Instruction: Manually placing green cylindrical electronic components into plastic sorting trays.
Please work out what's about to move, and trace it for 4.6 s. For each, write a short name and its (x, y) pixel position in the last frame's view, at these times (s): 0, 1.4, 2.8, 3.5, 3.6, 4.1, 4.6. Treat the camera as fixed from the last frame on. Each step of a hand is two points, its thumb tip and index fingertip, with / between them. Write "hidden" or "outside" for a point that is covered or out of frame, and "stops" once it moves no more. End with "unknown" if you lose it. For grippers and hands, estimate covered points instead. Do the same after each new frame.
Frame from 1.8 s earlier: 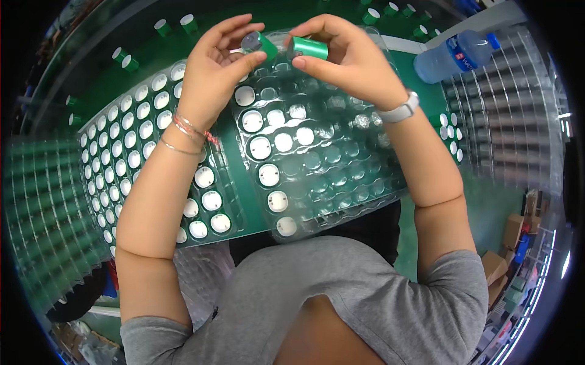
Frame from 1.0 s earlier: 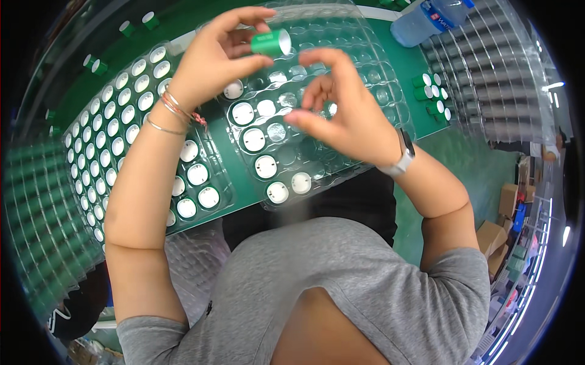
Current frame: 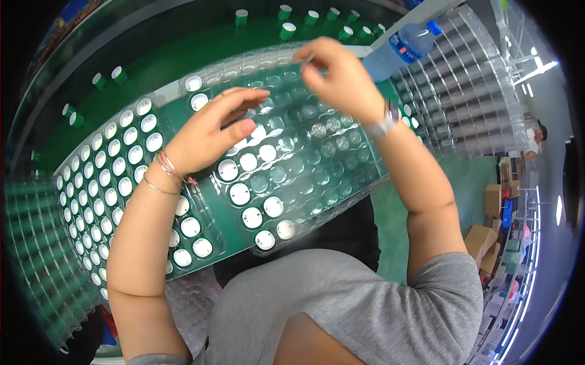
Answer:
green cylinder with white cap: (288, 31) (256, 105) (260, 81) (259, 79) (262, 80) (261, 86) (246, 93)
green cylinder with white cap: (285, 12) (239, 86) (232, 84) (202, 83) (196, 87) (226, 86) (224, 95)
left hand: (256, 125)/(265, 95) (242, 102)/(234, 64) (228, 102)/(221, 66) (187, 66)/(206, 64) (182, 66)/(206, 61) (230, 96)/(220, 57) (242, 112)/(229, 72)
right hand: (306, 68)/(300, 55) (246, 102)/(233, 78) (260, 96)/(249, 66) (267, 72)/(247, 59) (265, 73)/(245, 64) (258, 103)/(248, 74) (256, 109)/(238, 79)

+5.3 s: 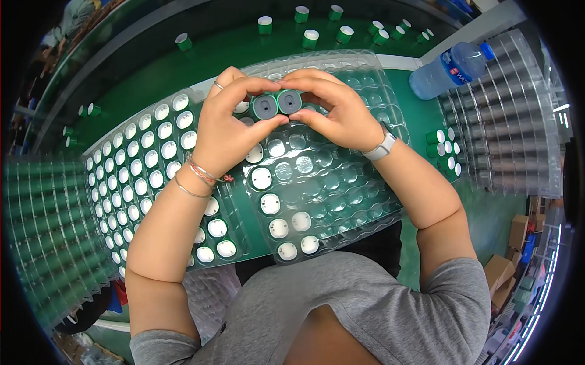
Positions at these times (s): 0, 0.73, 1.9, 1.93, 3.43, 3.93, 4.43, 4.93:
green cylinder with white cap: (289, 101) (301, 200) (293, 195) stops
green cylinder with white cap: (265, 107) (265, 97) (290, 117) (291, 118) (285, 102) (291, 111) stops
left hand: (282, 121)/(275, 89) (283, 111)/(270, 75) (292, 131)/(283, 94) (291, 131)/(284, 97) (281, 115)/(280, 82) (289, 125)/(292, 83) (294, 131)/(292, 84) (289, 125)/(280, 82)
right hand: (298, 116)/(281, 85) (306, 215)/(290, 192) (289, 135)/(269, 105) (286, 134)/(268, 103) (297, 105)/(271, 86) (291, 105)/(271, 105) (296, 98)/(274, 105) (298, 106)/(274, 102)

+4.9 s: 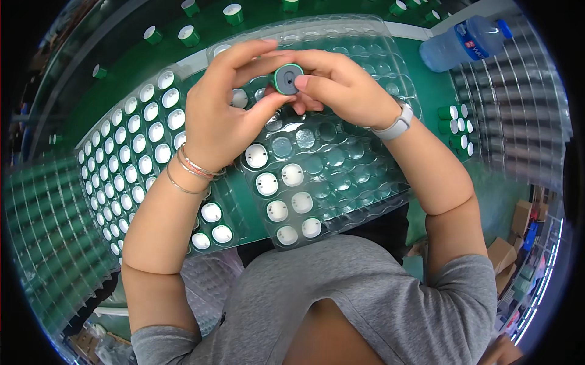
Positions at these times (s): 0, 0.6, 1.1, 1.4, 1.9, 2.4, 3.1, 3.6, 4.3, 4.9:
green cylinder with white cap: (289, 79) (291, 82) (282, 74) (276, 69) (273, 68) (271, 61) outside hidden hidden hidden
green cylinder with white cap: hidden hidden outside outside outside outside outside outside outside (237, 12)
left hand: (284, 95)/(271, 46) (285, 95)/(273, 48) (279, 91)/(275, 42) (276, 87)/(268, 39) (270, 86)/(265, 39) (270, 79)/(264, 33) (288, 86)/(286, 46) (295, 89)/(297, 59) (293, 92)/(298, 65) (292, 100)/(295, 76)
right hand: (294, 73)/(267, 70) (295, 92)/(269, 71) (300, 89)/(263, 55) (296, 86)/(266, 48) (286, 89)/(266, 53) (287, 85)/(266, 47) unknown

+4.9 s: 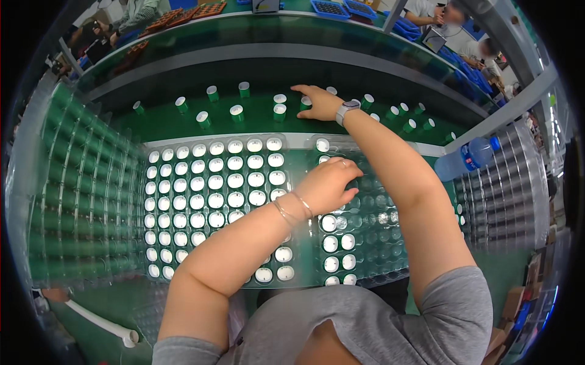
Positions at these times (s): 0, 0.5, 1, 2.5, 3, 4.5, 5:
green cylinder with white cap: (306, 103) (325, 125) (348, 155) (349, 150) (350, 156) (356, 155) (363, 153)
green cylinder with white cap: (280, 100) (282, 99) (355, 139) (345, 151) stops
left hand: (354, 191)/(359, 175) (353, 189)/(361, 173) (346, 157)/(339, 131) (342, 161)/(346, 141) (341, 161)/(344, 135) (345, 168)/(352, 136) (342, 164)/(348, 137)
right hand: (300, 116)/(291, 87) (283, 106)/(279, 91) (356, 146)/(354, 130) (367, 154)/(357, 140) (362, 156)/(357, 144) (362, 167)/(363, 141) (364, 167)/(365, 142)

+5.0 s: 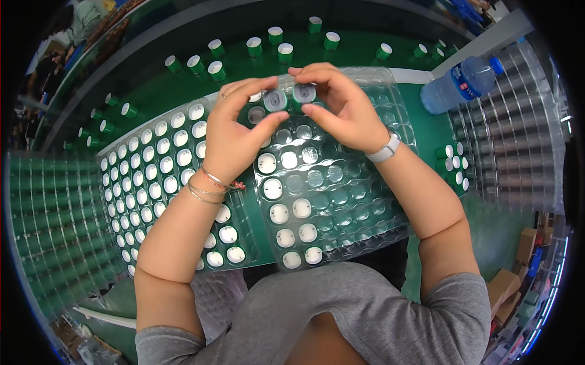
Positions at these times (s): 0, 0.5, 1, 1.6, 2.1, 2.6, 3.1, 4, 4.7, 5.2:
green cylinder with white cap: (304, 92) (301, 184) (295, 181) stops
green cylinder with white cap: (275, 100) (267, 83) (296, 108) (289, 156) stops
green cylinder with white cap: (384, 51) (384, 51) (384, 51) (384, 51) (335, 46) (292, 46) (311, 91) (308, 110) (299, 96) (301, 96)
green cylinder with white cap: (332, 40) (332, 40) (332, 40) (332, 40) (332, 40) (263, 45) (268, 95) (283, 107) (276, 102) (277, 104)
left hand: (275, 114)/(272, 79) (268, 100)/(257, 73) (285, 126)/(282, 92) (283, 128)/(285, 93) (288, 134)/(298, 104) (286, 115)/(279, 83) (279, 110)/(275, 83) (272, 101)/(278, 94) (284, 115)/(277, 84) (284, 117)/(277, 88)
right hand: (306, 110)/(297, 78) (304, 199)/(289, 181) (297, 128)/(291, 99) (317, 104)/(315, 87) (330, 55)/(323, 33) (284, 57)/(281, 38) (309, 104)/(303, 78) (298, 109)/(296, 95) (302, 114)/(293, 83) (302, 114)/(295, 84)

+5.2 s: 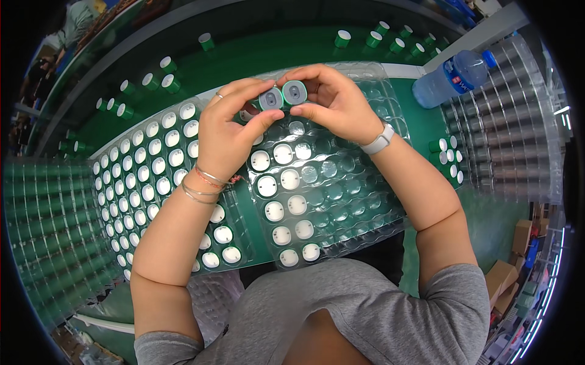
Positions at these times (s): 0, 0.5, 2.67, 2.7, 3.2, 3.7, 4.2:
green cylinder with white cap: (294, 92) (282, 125) (274, 129) stops
green cylinder with white cap: (271, 99) (254, 79) hidden hidden hidden (270, 106) hidden
green cylinder with white cap: (343, 38) (343, 38) (303, 51) (305, 56) (302, 90) (298, 87) (300, 85)
green cylinder with white cap: (374, 39) (374, 39) (273, 52) (273, 56) (278, 91) (268, 81) (276, 92)
left hand: (277, 113)/(270, 85) (244, 81)/(240, 67) (282, 136)/(285, 100) (283, 137)/(285, 100) (279, 115)/(272, 83) (266, 104)/(260, 74) (270, 110)/(269, 80)
right hand: (295, 110)/(287, 80) (280, 141)/(272, 107) (286, 64)/(280, 40) (288, 69)/(282, 44) (286, 110)/(276, 76) (297, 102)/(288, 77) (299, 74)/(300, 81)

